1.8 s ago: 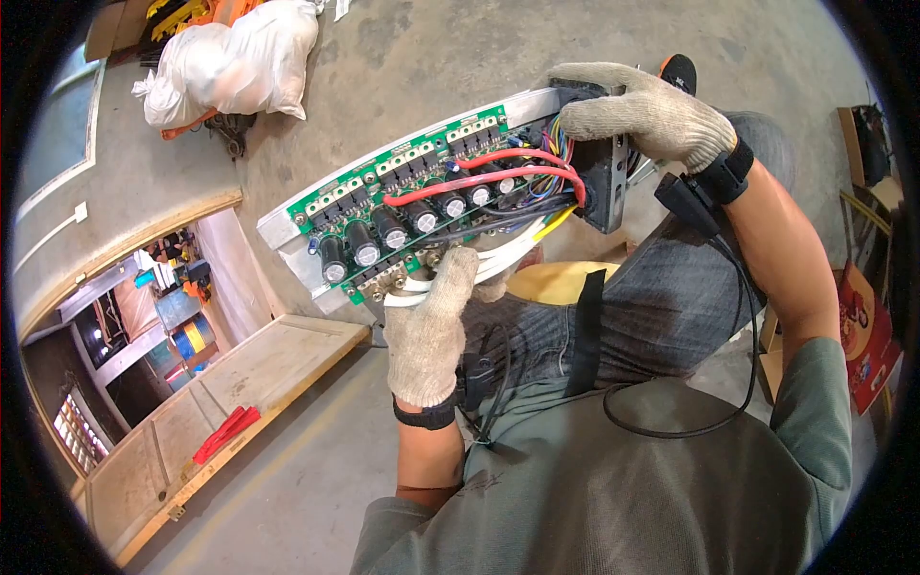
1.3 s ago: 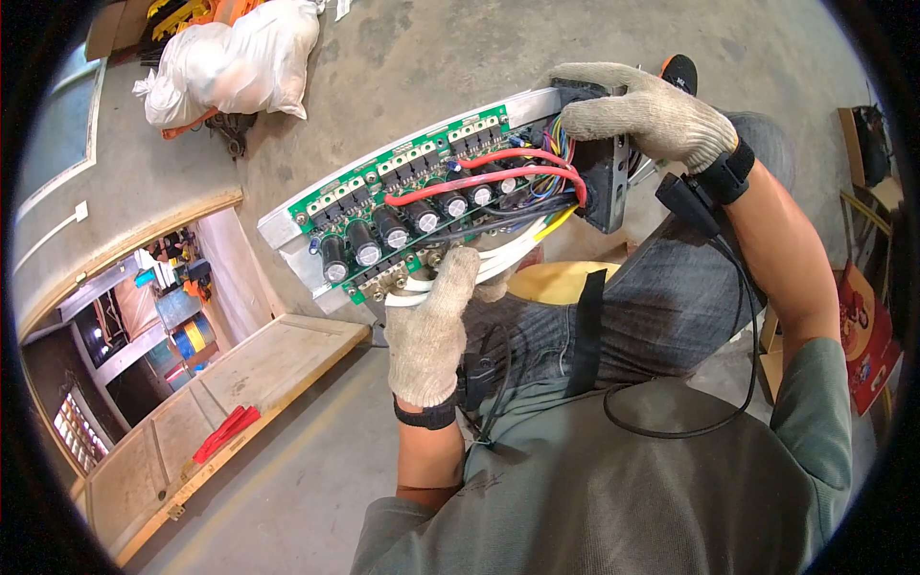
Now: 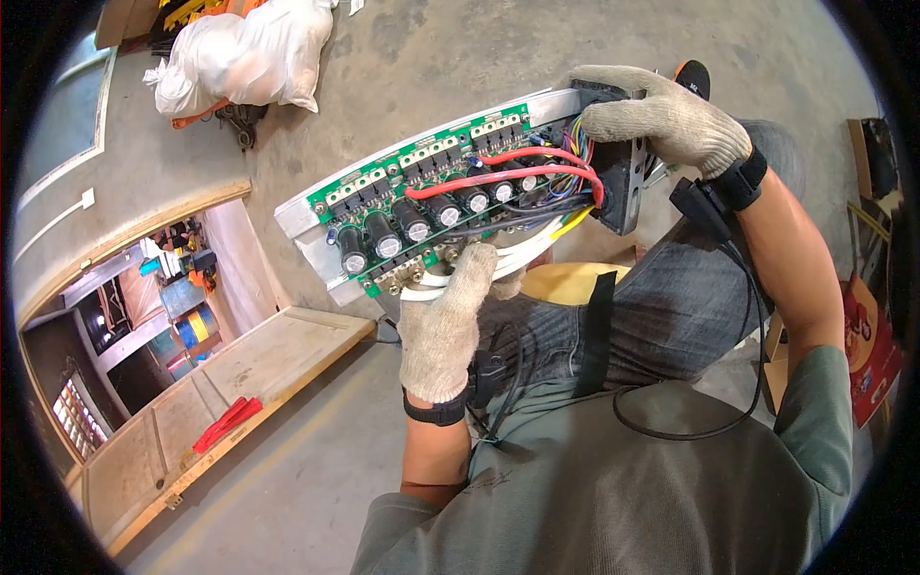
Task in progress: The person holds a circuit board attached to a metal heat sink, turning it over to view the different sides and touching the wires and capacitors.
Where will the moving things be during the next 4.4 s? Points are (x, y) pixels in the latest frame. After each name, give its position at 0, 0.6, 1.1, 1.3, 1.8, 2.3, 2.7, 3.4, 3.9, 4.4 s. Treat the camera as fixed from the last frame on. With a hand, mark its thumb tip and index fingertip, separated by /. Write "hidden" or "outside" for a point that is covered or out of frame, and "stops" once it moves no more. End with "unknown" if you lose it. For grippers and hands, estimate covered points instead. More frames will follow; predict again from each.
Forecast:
right hand: (592, 120)/(572, 90) (592, 120)/(572, 89) (597, 122)/(574, 112) (595, 116)/(573, 112) (593, 124)/(574, 83) (600, 122)/(574, 117) (604, 124)/(575, 121) (607, 128)/(574, 120) (599, 119)/(576, 121) (609, 128)/(574, 117)

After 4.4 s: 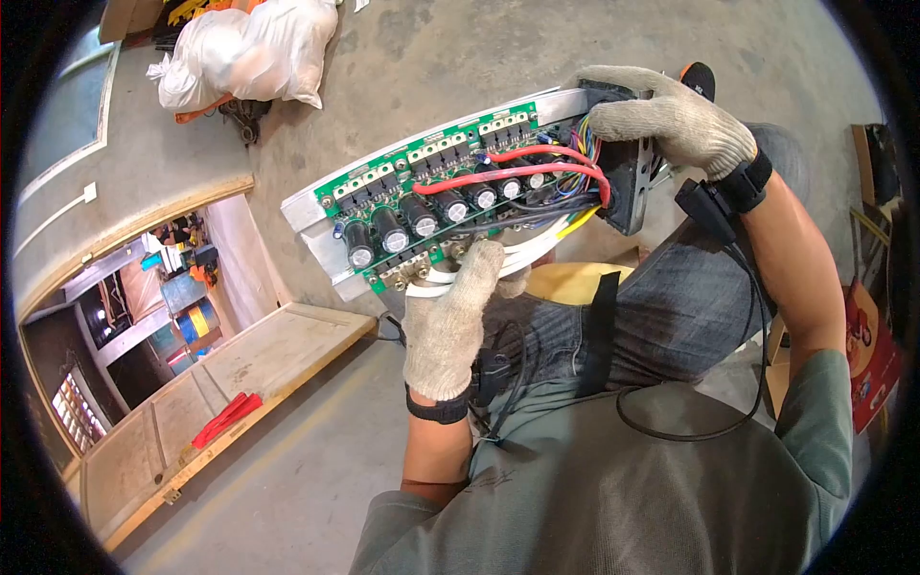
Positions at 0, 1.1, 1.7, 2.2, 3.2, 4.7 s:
green circuit board on metal heat sink with wires: (467, 188) (463, 192) (461, 193) (453, 179) (475, 44) (580, 94)
left hand: (492, 244)/(488, 221) (505, 254)/(492, 234) (511, 258)/(494, 232) (493, 236)/(487, 219) (415, 83)/(426, 58) (322, 208)/(331, 152)
right hand: (615, 128)/(580, 117) (588, 111)/(563, 110) (598, 97)/(569, 101) (598, 88)/(576, 101) (602, 133)/(540, 85) (609, 173)/(572, 160)

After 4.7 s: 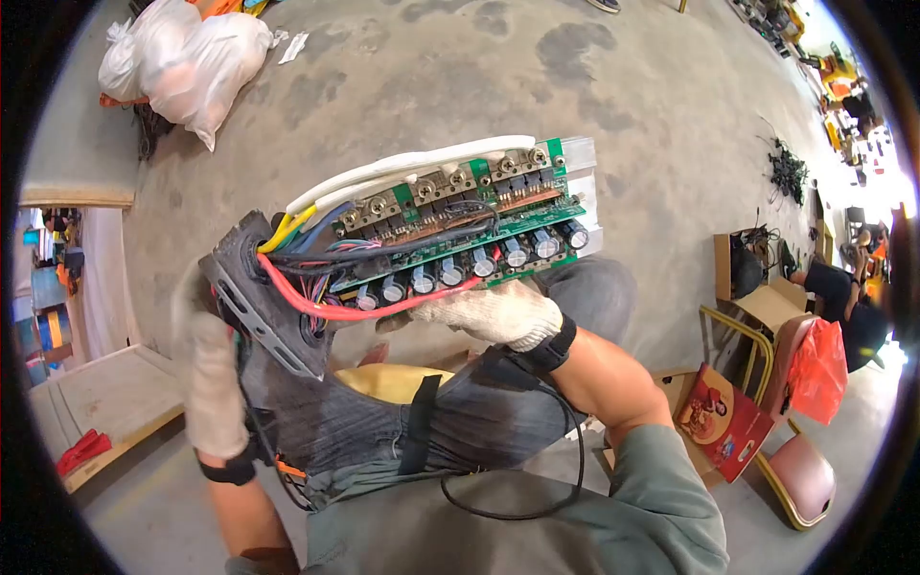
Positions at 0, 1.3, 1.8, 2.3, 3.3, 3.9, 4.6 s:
green circuit board on metal heat sink with wires: (410, 244) (418, 235) (421, 235) (420, 238) (418, 238) (423, 235) (427, 234)
left hand: (200, 321)/(208, 248) (275, 287)/(241, 234) (274, 290)/(244, 238) (275, 295)/(241, 239) unknown
right hand: (418, 314)/(392, 297) (422, 335)/(393, 281) (416, 340)/(386, 289) (422, 345)/(391, 295) (429, 326)/(400, 274) (429, 319)/(407, 284) (428, 320)/(408, 290)

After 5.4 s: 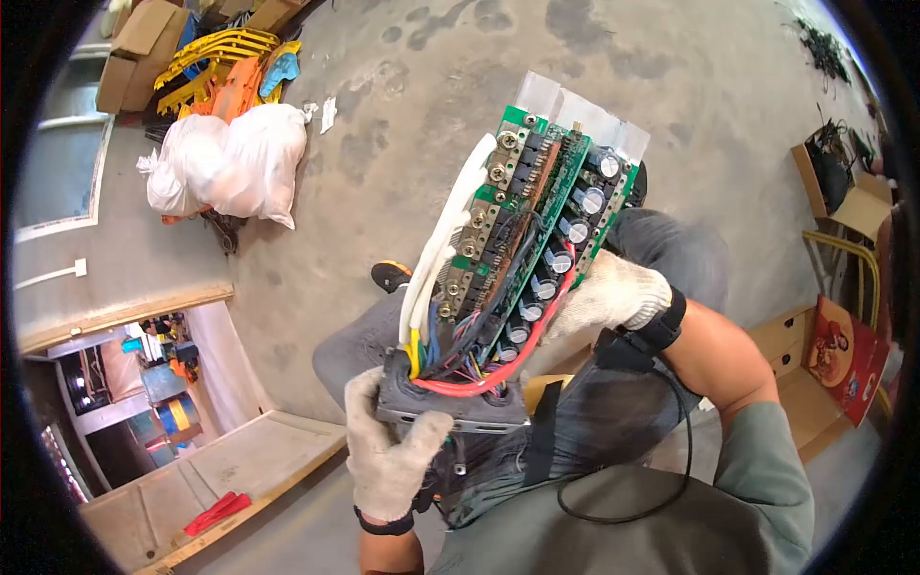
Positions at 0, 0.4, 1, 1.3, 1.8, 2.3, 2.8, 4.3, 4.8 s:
left hand: (446, 414)/(392, 370) (460, 426)/(415, 385) (467, 436)/(430, 398) (475, 436)/(434, 396) (477, 436)/(433, 397) (492, 439)/(447, 400) (484, 439)/(439, 398) stops
right hand: (547, 347)/(506, 270) (543, 332)/(521, 306) (547, 338)/(516, 308) (554, 336)/(521, 304) (556, 333)/(531, 302) (574, 335)/(562, 323) (566, 334)/(538, 306) (574, 345)/(534, 304) (566, 345)/(529, 283)

